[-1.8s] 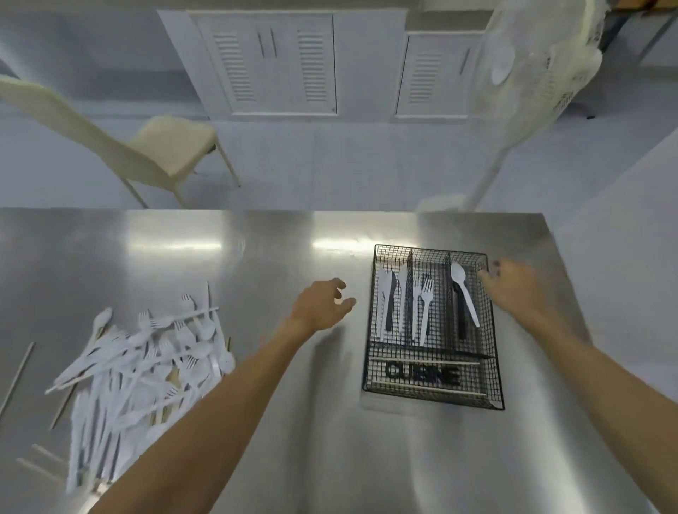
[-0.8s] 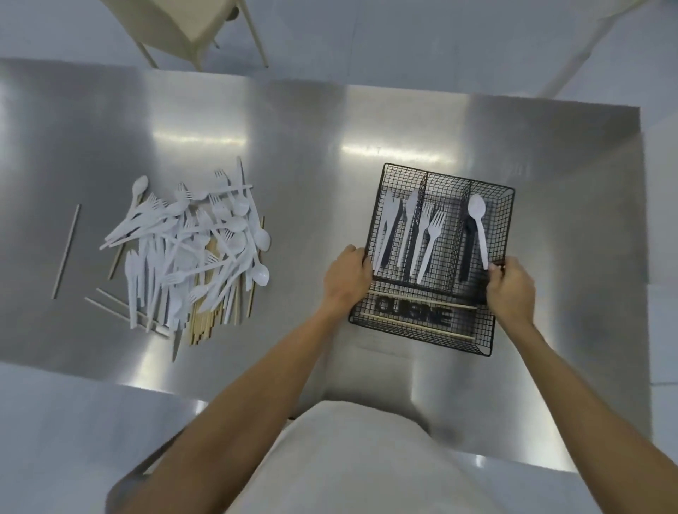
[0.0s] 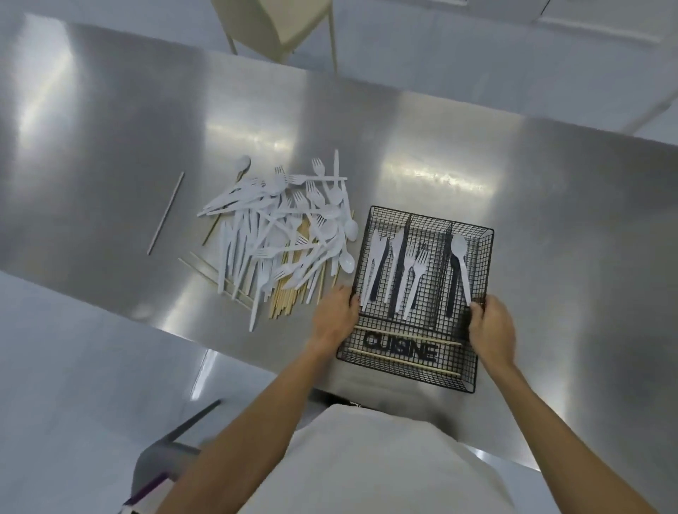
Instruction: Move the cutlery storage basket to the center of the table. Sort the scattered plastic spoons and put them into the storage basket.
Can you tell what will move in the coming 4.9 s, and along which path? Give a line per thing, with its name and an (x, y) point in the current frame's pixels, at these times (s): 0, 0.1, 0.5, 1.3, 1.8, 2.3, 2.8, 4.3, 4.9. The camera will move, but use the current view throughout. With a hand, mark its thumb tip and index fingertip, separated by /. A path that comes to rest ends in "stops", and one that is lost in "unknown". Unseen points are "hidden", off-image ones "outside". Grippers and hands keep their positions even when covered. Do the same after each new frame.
bunch of white plastic spoons: hidden hidden hidden hidden (338, 250) (349, 242) (356, 227) (360, 167) (340, 206)
bunch of white plastic spoons: hidden hidden hidden hidden hidden hidden (322, 209) (309, 220) (345, 254)
left hand: (355, 292)/(358, 301) (355, 292)/(355, 304) (311, 250)/(309, 249) (305, 250)/(298, 252) (296, 262)/(285, 259) (285, 250)/(283, 252) (313, 212)/(311, 204) (298, 225)/(296, 227) (332, 244)/(344, 237)
right hand: (477, 303)/(477, 308) (475, 304)/(477, 308) (416, 251)/(434, 245) (318, 257)/(320, 267) (333, 262)/(330, 268) (330, 252)/(331, 244) (339, 238)/(338, 233) (369, 174)/(374, 175) (356, 208)/(350, 209)

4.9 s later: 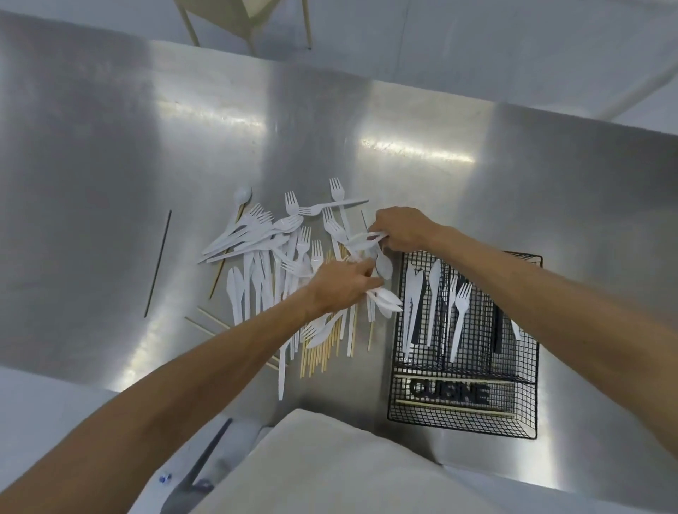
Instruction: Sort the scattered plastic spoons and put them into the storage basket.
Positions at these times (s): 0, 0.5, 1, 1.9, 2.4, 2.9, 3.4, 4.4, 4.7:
bunch of white plastic spoons: (368, 240) (373, 229) (387, 212) (396, 271) (385, 294) (378, 306) (374, 308) (357, 290) (308, 232)
bunch of white plastic spoons: (382, 300) (389, 303) (357, 290) (217, 277) (214, 216) (226, 191) (228, 189) (221, 190) (224, 195)
left hand: (367, 289)/(379, 279) (363, 292)/(370, 286) (337, 292)/(340, 279) (224, 291)/(227, 286) (231, 227)/(222, 244) (241, 208)/(226, 216) (240, 208)/(225, 211) (235, 210)/(227, 215) (238, 213)/(234, 220)
right hand: (386, 241)/(380, 243) (391, 238)/(387, 229) (400, 222)/(410, 226) (381, 277)/(387, 303) (368, 300)/(370, 320) (360, 311)/(359, 329) (359, 312)/(357, 328) (333, 298)/(331, 306) (282, 246)/(288, 249)

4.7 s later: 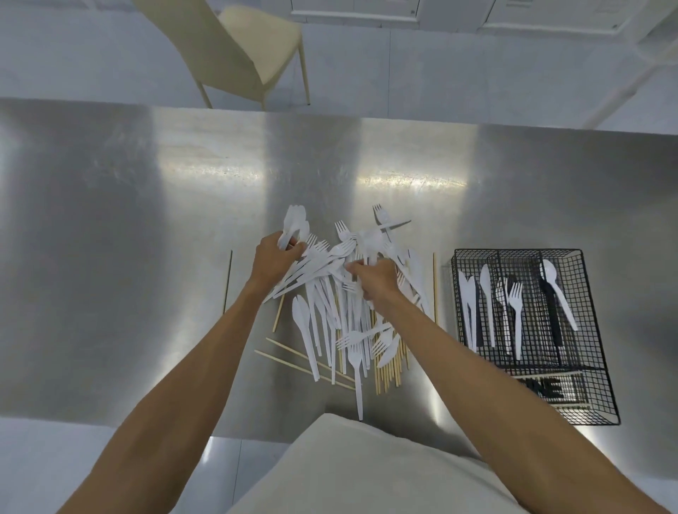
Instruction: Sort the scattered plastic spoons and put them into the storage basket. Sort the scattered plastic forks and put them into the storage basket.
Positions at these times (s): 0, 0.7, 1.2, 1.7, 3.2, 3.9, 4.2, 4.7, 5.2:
bunch of white plastic spoons: (371, 251) (372, 228) (436, 218) (515, 257) (574, 296) stops
bunch of white plastic spoons: (293, 228) (307, 236) (348, 242) (452, 256) (565, 280) (562, 291) stops
bunch of white plastic forks: hidden hidden hidden hidden hidden hidden hidden (357, 358) (340, 345)
bunch of white plastic forks: hidden hidden hidden hidden hidden hidden hidden (358, 337) (363, 314)
left hand: (303, 243)/(300, 250) (316, 248)/(313, 259) (359, 256)/(355, 268) (465, 278)/(460, 283) (578, 311)/(577, 315) (501, 319)/(488, 308) (391, 338)/(386, 338) (366, 371)/(354, 378) (345, 359)/(344, 370)
right hand: (347, 267)/(352, 270) (357, 241)/(360, 241) (420, 230)/(421, 234) (512, 269)/(506, 264) (619, 310)/(613, 314) (530, 316)/(526, 320) (446, 329)/(442, 325) (372, 338)/(366, 328) (370, 323)/(374, 325)

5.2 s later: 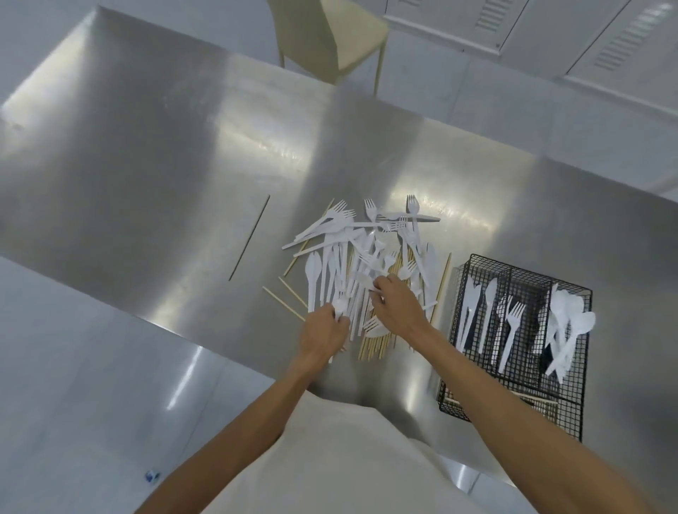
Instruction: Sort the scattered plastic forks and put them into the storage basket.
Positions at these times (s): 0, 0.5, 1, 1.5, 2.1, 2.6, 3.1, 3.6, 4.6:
bunch of white plastic forks: (340, 304) (367, 239) (382, 240) (420, 255) (514, 306) (514, 330) stops
bunch of white plastic forks: (369, 283) (386, 265) (426, 281) (511, 301) (539, 316) (522, 328) stops
bunch of white plastic forks: hidden hidden hidden hidden hidden hidden hidden (379, 276) (407, 273)
left hand: (340, 316)/(337, 325) (370, 249)/(367, 257) (387, 254)/(373, 249) (418, 264)/(416, 274) (509, 323)/(516, 327) (509, 326)/(512, 331) (398, 289)/(397, 286) (369, 274)/(370, 262) (318, 222)/(310, 220)
right hand: (374, 291)/(376, 295) (393, 283)/(395, 283) (422, 299)/(424, 307) (505, 310)/(499, 316) (532, 329)/(531, 329) (541, 330)/(539, 326) (445, 311)/(444, 308) (392, 275)/(397, 274) (390, 283)/(397, 293)

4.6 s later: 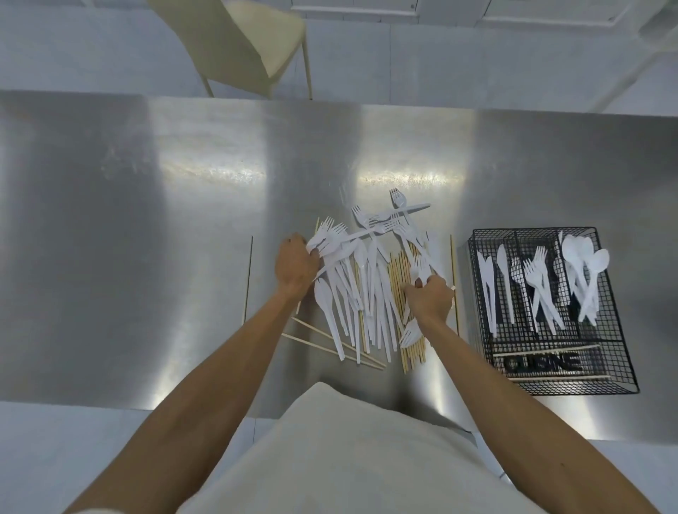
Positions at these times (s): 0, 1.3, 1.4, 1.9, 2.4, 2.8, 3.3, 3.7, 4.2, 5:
bunch of white plastic forks: (319, 238) (321, 234) (322, 232) (315, 232) (365, 235) (464, 252) (513, 260) (540, 263) (542, 269) (539, 277)
bunch of white plastic forks: (420, 270) (405, 243) (407, 237) (397, 235) (422, 249) (504, 255) (532, 271) (544, 282) stops
left hand: (313, 248)/(304, 248) (322, 244)/(316, 252) (322, 242)/(317, 251) (317, 238)/(305, 246) (364, 255)/(361, 263) (460, 268)/(466, 265) (520, 290)/(524, 285) (555, 290)/(536, 270) (543, 290)/(544, 293) (369, 237)/(366, 238)
right hand: (405, 286)/(416, 293) (395, 257)/(397, 257) (398, 248)/(405, 253) (389, 241)/(395, 247) (426, 271)/(421, 269) (509, 277)/(508, 269) (551, 289)/(546, 288) (599, 288)/(587, 278) (580, 291)/(575, 282) (426, 307)/(411, 305)

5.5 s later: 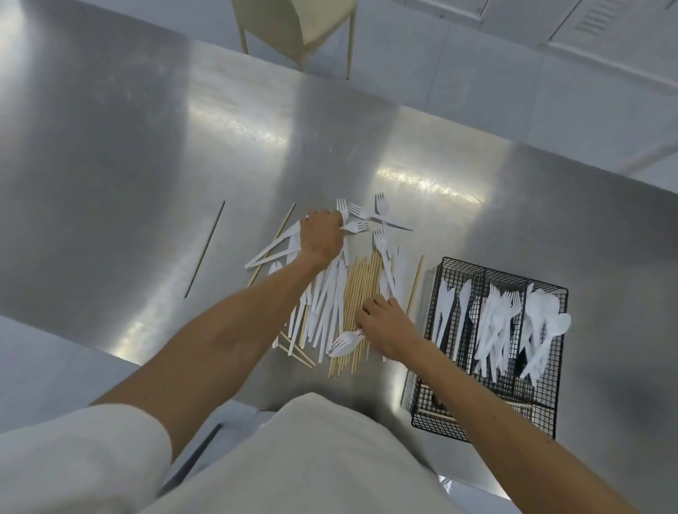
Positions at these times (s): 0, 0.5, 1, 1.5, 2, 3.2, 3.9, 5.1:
bunch of white plastic forks: (352, 228) (348, 226) (342, 214) (341, 210) (336, 205) (350, 202) (395, 259) (479, 316)
bunch of white plastic forks: (349, 340) (346, 345) (397, 260) (381, 250) (394, 250) (394, 193) (423, 266) (505, 319)
left hand: (341, 224)/(337, 222) (341, 229)/(337, 229) (349, 227)/(336, 224) (350, 226)/(339, 225) (346, 212)/(341, 218) (373, 206)/(366, 215) (397, 256)/(401, 258) (486, 336)/(482, 336)
right hand: (368, 324)/(363, 320) (362, 338)/(361, 332) (395, 269)/(401, 269) (385, 269)/(390, 267) (398, 258)/(399, 267) (384, 202)/(388, 206) (420, 255)/(417, 257) (514, 337)/(514, 324)

